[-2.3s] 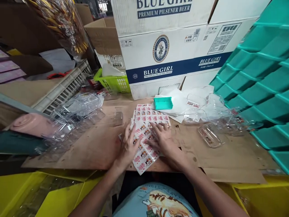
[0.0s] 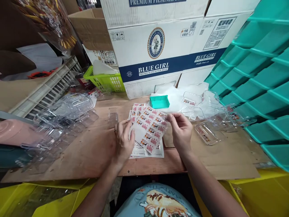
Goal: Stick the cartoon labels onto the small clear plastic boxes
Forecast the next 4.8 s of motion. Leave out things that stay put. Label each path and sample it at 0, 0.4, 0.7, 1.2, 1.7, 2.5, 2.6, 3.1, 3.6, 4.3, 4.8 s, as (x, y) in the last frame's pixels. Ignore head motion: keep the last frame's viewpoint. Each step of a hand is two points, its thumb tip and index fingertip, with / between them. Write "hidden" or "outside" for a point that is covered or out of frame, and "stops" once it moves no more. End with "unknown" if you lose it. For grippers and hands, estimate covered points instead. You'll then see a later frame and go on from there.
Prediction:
cartoon label sheet: (149, 128) (128, 123) (128, 123) (124, 119) (111, 123) stops
small clear plastic box: (113, 119) (113, 119) (113, 119) (113, 119) (143, 129) (144, 131) (143, 131) (144, 130) (145, 131) (146, 130) (156, 134)
cartoon label sticker: (164, 118) (150, 124) (152, 125) (154, 101) (161, 93) (146, 132) (146, 132) (146, 131) (146, 132) (147, 132) (153, 137)
left hand: (136, 130)/(138, 122) (150, 136)/(154, 123) (151, 139)/(158, 127) (118, 117)/(115, 121) (142, 130)/(146, 128) (149, 135)/(149, 132) (149, 135)/(150, 131) (149, 136)/(149, 130) (149, 135)/(149, 130) (143, 130)/(143, 130) (154, 133)/(154, 131)
right hand: (169, 116)/(167, 118) (157, 131)/(150, 124) (155, 133)/(147, 134) (156, 135)/(163, 109) (150, 134)/(167, 103) (172, 157)/(156, 134) (172, 156)/(156, 134) (169, 152)/(155, 134) (164, 151)/(155, 132) (156, 152)/(155, 132) (161, 142)/(166, 121)

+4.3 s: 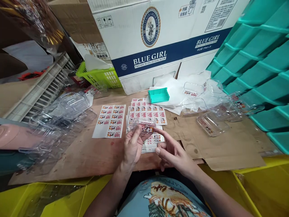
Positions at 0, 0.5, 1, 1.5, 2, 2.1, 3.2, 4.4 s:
cartoon label sheet: (110, 121) (110, 121) (110, 121) (110, 122) (115, 130) (119, 134) (156, 127) (153, 134)
small clear plastic box: (144, 128) (152, 131) (228, 100) (220, 98) stops
cartoon label sticker: (146, 128) (153, 134) hidden hidden hidden hidden hidden hidden
left hand: (141, 127)/(142, 127) (153, 130)/(153, 127) (127, 130)/(120, 120) (107, 126)/(104, 126) (114, 131)/(112, 126) (121, 137)/(120, 129) (146, 129)/(147, 124) (155, 135)/(154, 117)
right hand: (157, 149)/(155, 128) (161, 139)/(165, 116) (224, 104)/(237, 88) (136, 131)/(131, 125) (130, 129)/(128, 111) (129, 126)/(133, 95) (147, 121)/(146, 124) (154, 122)/(147, 120)

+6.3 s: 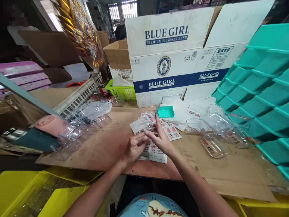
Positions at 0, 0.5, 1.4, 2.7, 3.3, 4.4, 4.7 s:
small clear plastic box: (148, 130) (156, 139) (157, 139) (157, 138) (158, 138) (156, 137) (159, 138)
cartoon label sticker: (156, 119) (162, 139) (159, 140) (158, 138) (159, 139) (162, 138) (163, 138)
left hand: (150, 142)/(152, 138) (158, 142)/(157, 135) (160, 143)/(159, 136) (153, 139)/(156, 136) (153, 136)/(157, 135) (151, 130)/(156, 130) (153, 131)/(158, 130)

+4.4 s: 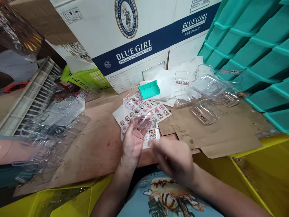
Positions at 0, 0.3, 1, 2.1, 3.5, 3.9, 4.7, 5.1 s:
small clear plastic box: (142, 126) (145, 126) (145, 127) (144, 126) (147, 128) (148, 128) (152, 127) (219, 79)
left hand: (135, 119)/(140, 118) (137, 120)/(142, 116) (137, 121)/(141, 118) (141, 124)/(143, 123) (142, 124)/(144, 123) (144, 124)/(144, 123) (149, 123)/(153, 126) (130, 123)/(133, 118)
right hand: (154, 150)/(148, 150) (157, 127)/(157, 132) (154, 127)/(156, 130) (152, 126)/(154, 132) (154, 126)/(158, 133) (156, 126)/(161, 133) (153, 135)/(154, 118) (217, 79)/(225, 66)

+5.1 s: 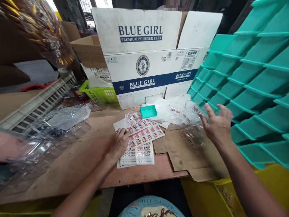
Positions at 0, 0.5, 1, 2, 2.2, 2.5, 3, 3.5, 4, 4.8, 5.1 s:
cartoon label sheet: (139, 132) (145, 137) (153, 139) (150, 148) (149, 147) (150, 150) (144, 147) (137, 150) stops
small clear plastic box: (199, 113) (199, 106) stops
small clear plastic box: (133, 118) (133, 118) (133, 118) (133, 118) (133, 118) (133, 118) (133, 118) (133, 118) (133, 118) (136, 119) (142, 137)
cartoon label sticker: hidden hidden hidden (149, 133) (147, 134) (149, 132) (161, 124) (147, 132) (152, 143) (159, 140) (154, 138)
left hand: (129, 136)/(133, 132) (142, 145)/(138, 129) (143, 141)/(142, 138) (144, 139)/(145, 138) (145, 138)/(145, 137) (145, 140)/(145, 138) (139, 137)/(139, 133) (144, 130)/(150, 128) (165, 159)/(159, 133) (144, 120)/(142, 121) (144, 135)/(143, 130)

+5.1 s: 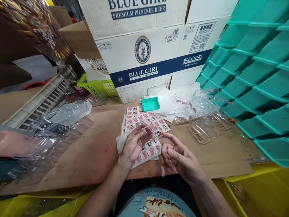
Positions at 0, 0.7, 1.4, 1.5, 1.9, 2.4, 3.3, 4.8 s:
cartoon label sheet: (138, 148) (138, 148) (138, 148) (138, 148) (138, 148) (138, 148) (138, 148) (147, 148)
small clear plastic box: (144, 133) (150, 137) (151, 136) (151, 135) (150, 135) (150, 136) (150, 136) hidden
cartoon label sticker: (156, 135) (151, 137) (151, 137) (151, 137) (151, 136) (151, 136) (149, 137) hidden
left hand: (146, 131)/(144, 126) (152, 141)/(151, 131) (153, 140)/(151, 132) (153, 141)/(151, 132) (153, 141)/(150, 131) (152, 141)/(149, 131) (151, 135)/(150, 132) (143, 134)/(143, 132)
right hand: (167, 149)/(162, 135) (162, 155)/(156, 138) (163, 152)/(156, 137) (163, 152)/(156, 137) (161, 150)/(156, 138) (159, 149)/(155, 138) (161, 147)/(160, 129) (144, 132)/(141, 130)

